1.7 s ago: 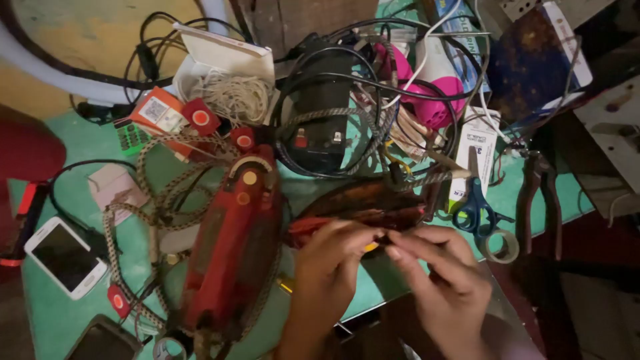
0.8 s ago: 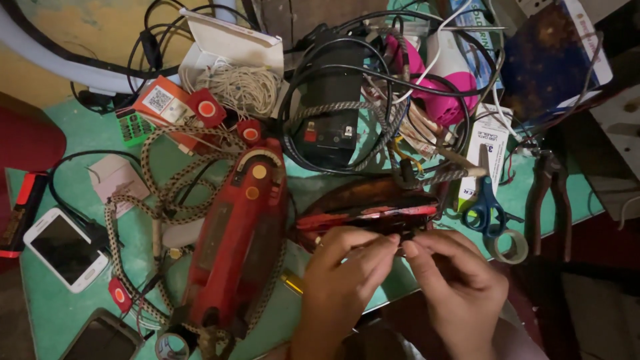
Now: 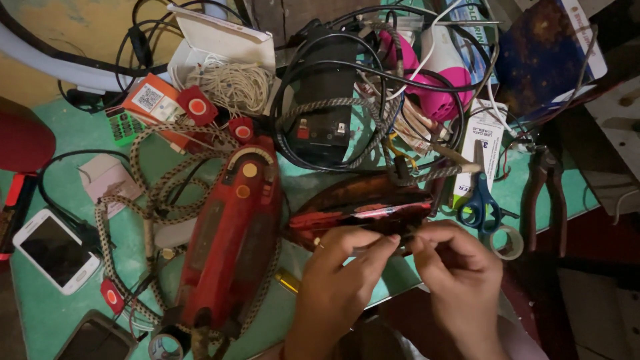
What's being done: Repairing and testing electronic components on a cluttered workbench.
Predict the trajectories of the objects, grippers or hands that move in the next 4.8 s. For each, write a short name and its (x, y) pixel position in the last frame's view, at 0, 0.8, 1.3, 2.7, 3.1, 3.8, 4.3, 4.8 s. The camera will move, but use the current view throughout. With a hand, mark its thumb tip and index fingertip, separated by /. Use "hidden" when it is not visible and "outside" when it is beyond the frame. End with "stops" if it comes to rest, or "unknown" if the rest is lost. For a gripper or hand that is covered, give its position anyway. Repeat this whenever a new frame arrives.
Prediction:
thin red and black wire: (405, 238) (400, 242) (376, 275) (407, 282) (405, 275) (401, 275) (400, 282) (395, 274)
left hand: (389, 257)/(394, 241) (380, 253)/(388, 241) (359, 260)/(374, 235) (393, 289)/(394, 280) (392, 286)/(396, 273) (400, 300)/(395, 276) (387, 294)/(391, 280) (385, 282)/(382, 271)
right hand: (419, 243)/(417, 239) (414, 249)/(411, 239) (492, 227)/(495, 217) (421, 285)/(409, 270) (415, 281)/(407, 277) (410, 283)/(404, 275) (408, 285)/(401, 269) (407, 284)/(402, 270)

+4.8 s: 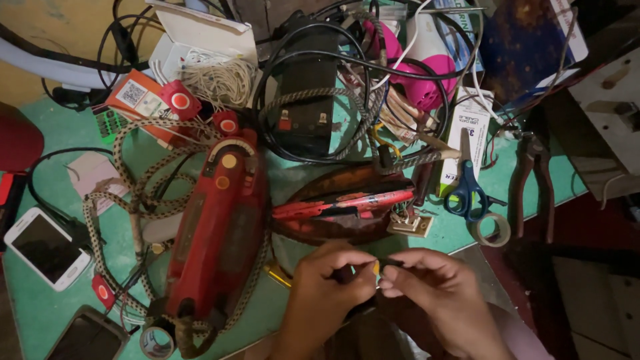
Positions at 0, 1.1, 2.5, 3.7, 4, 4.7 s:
thin red and black wire: (384, 265) (386, 266) (323, 263) (373, 265) (380, 267) (379, 266)
short white sleeved wire: hidden hidden (346, 289) (406, 296) (398, 276) (393, 274)
left hand: (373, 272)/(369, 262) (384, 276)/(376, 258) (298, 222)/(360, 217) (349, 266)/(350, 258) (357, 274)/(366, 265) (363, 277)/(370, 261)
right hand: (397, 275)/(392, 260) (397, 275)/(392, 263) (362, 328)/(364, 306) (398, 281)/(389, 266) stops

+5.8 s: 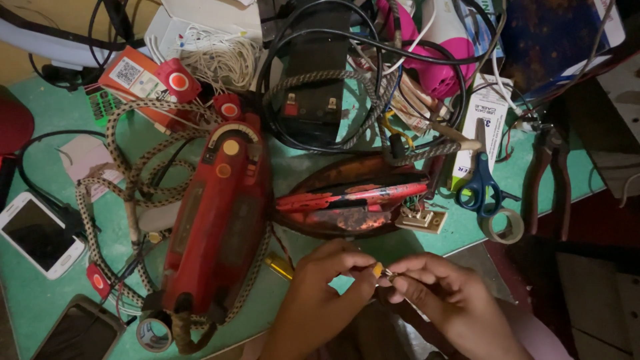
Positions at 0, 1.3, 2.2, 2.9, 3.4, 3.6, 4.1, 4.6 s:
thin red and black wire: (385, 271) (378, 278) (342, 272) (322, 279) (307, 293) (316, 286) (400, 238) (404, 207)
short white sleeved wire: (410, 300) (410, 302) (365, 320) (339, 342) (329, 323) (332, 331) hidden hidden
left hand: (370, 281)/(374, 264) (367, 284)/(372, 266) outside/(355, 334) (331, 315)/(329, 303) (319, 330)/(317, 311) (317, 331)/(320, 321) (359, 294)/(360, 262) (373, 229)/(376, 215)
right hand: (400, 289)/(389, 274) (402, 293)/(387, 279) (374, 297)/(356, 272) (331, 292)/(324, 266) (319, 290)/(307, 280) (320, 285)/(298, 242) (448, 227)/(452, 204) (446, 229)/(432, 201)

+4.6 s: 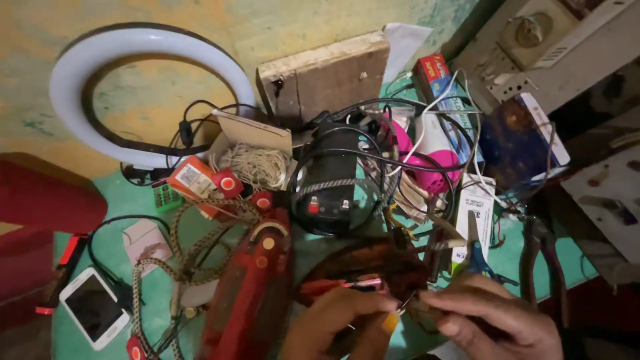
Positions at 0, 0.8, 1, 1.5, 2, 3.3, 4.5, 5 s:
thin red and black wire: (408, 301) (411, 322) (408, 326) (410, 334) (407, 339) (400, 335) stops
left hand: (383, 320)/(384, 308) (401, 334)/(400, 322) (396, 336)/(392, 324) (385, 359)/(397, 337) outside/(382, 356) (389, 341)/(385, 337) (383, 344)/(384, 337) (381, 359)/(383, 348)
right hand: (444, 322)/(430, 296) (425, 336)/(423, 324) (423, 336)/(422, 326) (432, 344)/(427, 337) (423, 345)/(419, 332) (409, 353)/(417, 346) (414, 345)/(421, 334) (413, 353)/(418, 339)

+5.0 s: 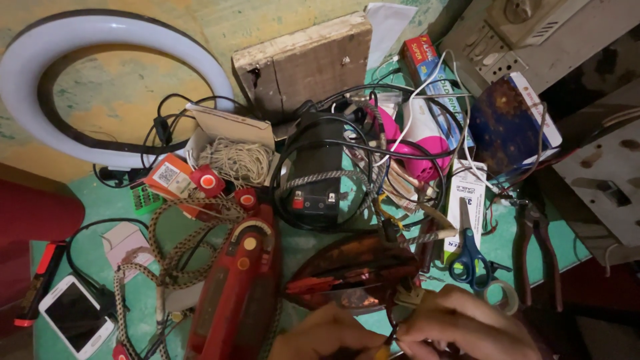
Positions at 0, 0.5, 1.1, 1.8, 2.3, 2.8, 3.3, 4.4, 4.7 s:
left hand: (370, 354)/(371, 342) (374, 344)/(374, 331) (376, 347)/(378, 330) (382, 326)/(379, 321) (376, 329)/(376, 315) (374, 327)/(375, 318) (367, 325)/(369, 306) (395, 343)/(387, 318) (376, 325)/(372, 316)
right hand: (401, 347)/(406, 332) (403, 354)/(405, 338) (398, 344)/(396, 326) (406, 344)/(405, 328) (401, 338)/(405, 318) (407, 325)/(403, 307) (420, 333)/(416, 320) (407, 324)/(405, 312) (399, 331)/(398, 309)

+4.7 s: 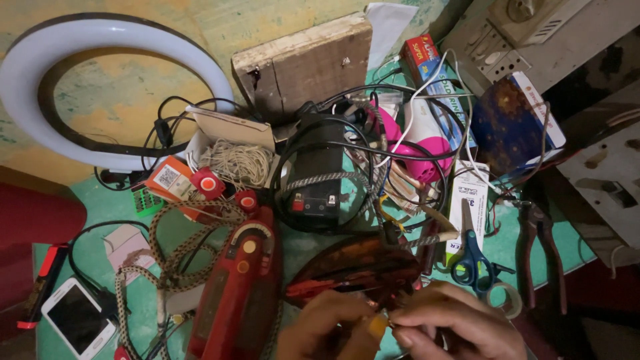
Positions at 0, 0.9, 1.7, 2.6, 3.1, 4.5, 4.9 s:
left hand: (375, 325)/(371, 316) (367, 327)/(371, 320) (362, 337)/(367, 324) (357, 331)/(359, 318) (360, 335)/(364, 318) (371, 297)/(364, 304) (362, 303)/(360, 296)
right hand: (398, 332)/(397, 310) (395, 333)/(395, 321) (393, 338)/(400, 330) outside/(384, 340) (465, 299)/(428, 275) (491, 316)/(462, 284) (574, 277)/(546, 254)

